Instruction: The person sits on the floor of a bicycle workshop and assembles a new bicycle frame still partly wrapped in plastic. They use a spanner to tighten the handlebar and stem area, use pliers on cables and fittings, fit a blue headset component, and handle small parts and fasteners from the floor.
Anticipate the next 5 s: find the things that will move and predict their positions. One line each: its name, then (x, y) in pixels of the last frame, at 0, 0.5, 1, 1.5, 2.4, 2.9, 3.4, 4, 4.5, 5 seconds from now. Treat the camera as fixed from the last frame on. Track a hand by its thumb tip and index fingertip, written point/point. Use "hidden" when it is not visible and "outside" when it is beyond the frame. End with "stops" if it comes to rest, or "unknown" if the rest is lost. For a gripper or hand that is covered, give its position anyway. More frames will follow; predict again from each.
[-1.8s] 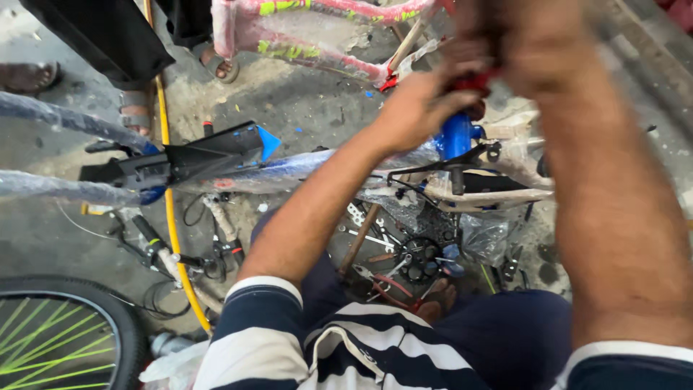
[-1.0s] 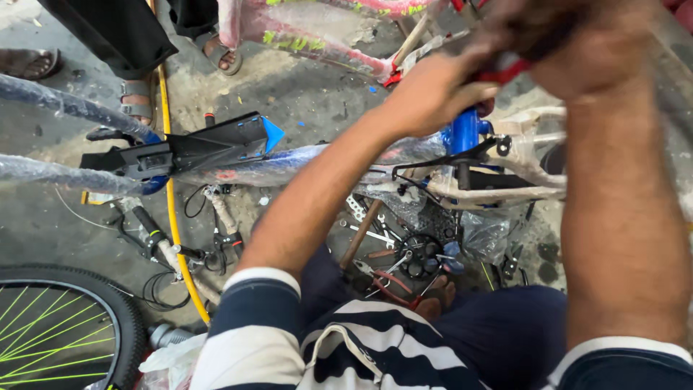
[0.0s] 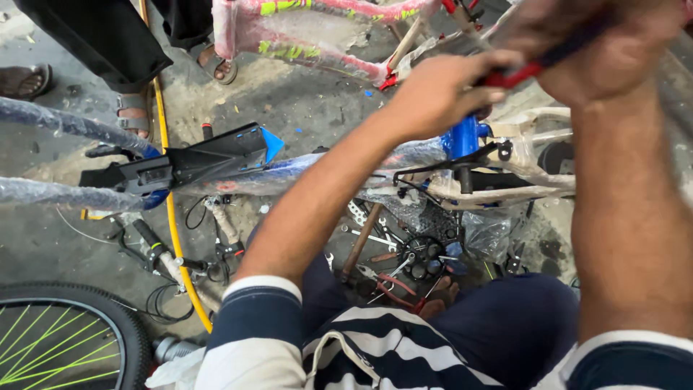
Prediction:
red wrench pliers with dark grips: (518, 71) (478, 58) (496, 46) (527, 50) (546, 60) (479, 62) (417, 68) (392, 71) (405, 74) (407, 73)
left hand: (492, 97)/(489, 76) (458, 92)/(455, 81) (470, 60)/(468, 43) (501, 81)/(490, 65) (566, 91)/(555, 59) (495, 58)/(506, 57) (447, 53)/(477, 64) (456, 40)/(481, 67) (422, 56)/(469, 55) (418, 58)/(464, 45)
right hand: (564, 11)/(513, 49) outside/(479, 19) outside/(603, 12) outside/(572, 13) outside outside/(441, 24) (408, 30)/(395, 36) (379, 30)/(369, 28) (407, 29)/(383, 32) (394, 25)/(376, 36)

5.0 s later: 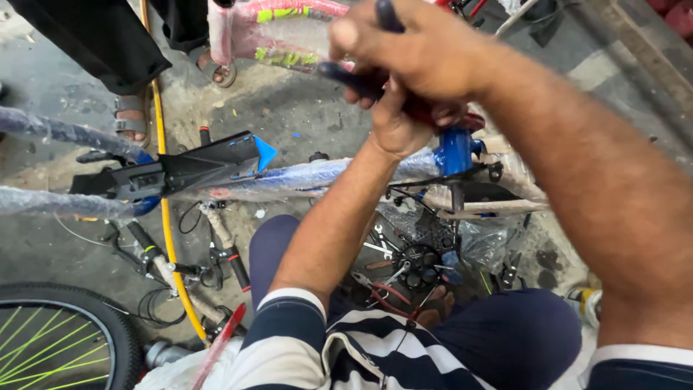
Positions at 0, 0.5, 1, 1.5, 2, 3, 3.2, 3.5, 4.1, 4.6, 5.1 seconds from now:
red wrench pliers with dark grips: (401, 91) (379, 94) (382, 93) (427, 87) (482, 75) (566, 86) (575, 83) (577, 82) (548, 87) (582, 84) (507, 84)
left hand: (413, 76)/(460, 62) (420, 68)/(453, 68) (442, 65)/(469, 87) (440, 64)/(478, 80) (510, 70)/(496, 100) (572, 77)/(537, 106) (594, 92)/(551, 121) (601, 104)/(556, 121) (570, 78)/(549, 110) (613, 119)/(582, 106) (518, 79)/(519, 96)
right hand: (385, 46)/(368, 54) (384, 66)/(368, 53) (390, 53)/(379, 46) (466, 22)/(421, 58) (548, 29)/(483, 53) outside/(584, 70) outside/(630, 19) outside/(635, 16) outside/(586, 70) outside/(635, 51) (599, 34)/(578, 12)

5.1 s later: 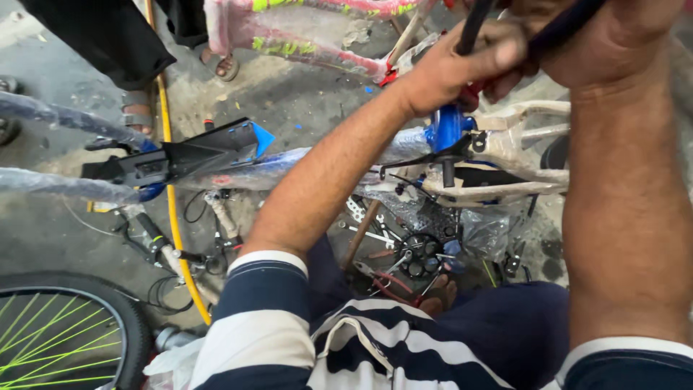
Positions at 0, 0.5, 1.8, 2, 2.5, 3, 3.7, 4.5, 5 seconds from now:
red wrench pliers with dark grips: (498, 52) (312, 43) hidden hidden hidden hidden hidden hidden hidden
left hand: (508, 44)/(512, 65) (257, 33)/(290, 10) (250, 227)/(247, 218) (325, 232)/(320, 221) (365, 241)/(362, 231) (380, 232)/(380, 218) (430, 103)/(423, 87) unknown
right hand: outside (469, 178)/(435, 183) (435, 258)/(442, 265) (423, 253)/(430, 255) (409, 291)/(416, 287) (413, 263)/(419, 257) (471, 101)/(473, 89) unknown

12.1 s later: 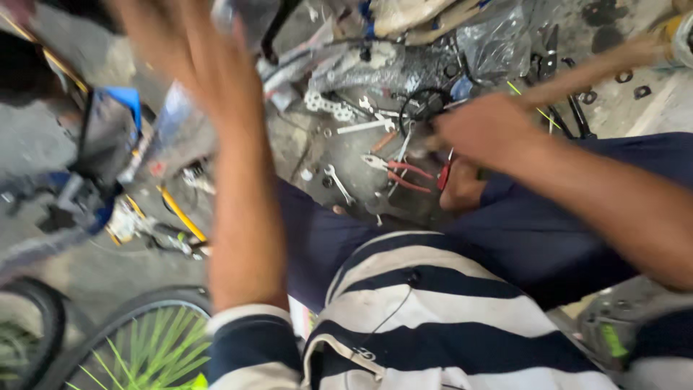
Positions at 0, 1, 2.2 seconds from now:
wooden-handled hammer: (541, 95) (629, 87) outside
left hand: outside (445, 34)/(445, 22) outside
right hand: (454, 137)/(457, 130) (563, 110)/(578, 57) outside

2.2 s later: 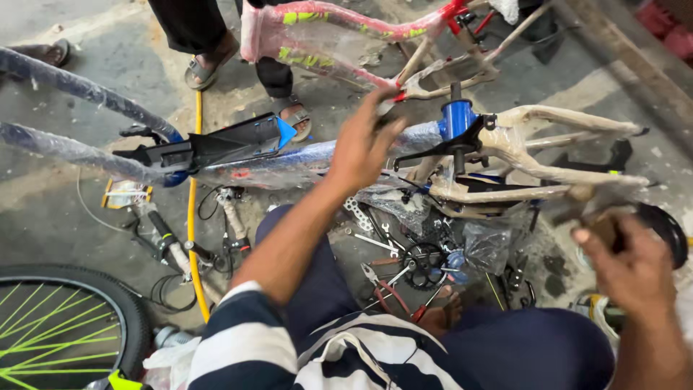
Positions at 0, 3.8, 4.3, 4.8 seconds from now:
wooden-handled hammer: (609, 230) hidden hidden (423, 170)
short steel punch: (384, 108) (421, 81) (420, 85) hidden
left hand: (401, 126)/(390, 94) (437, 92)/(430, 83) (438, 95)/(429, 87) (382, 117)/(378, 112)

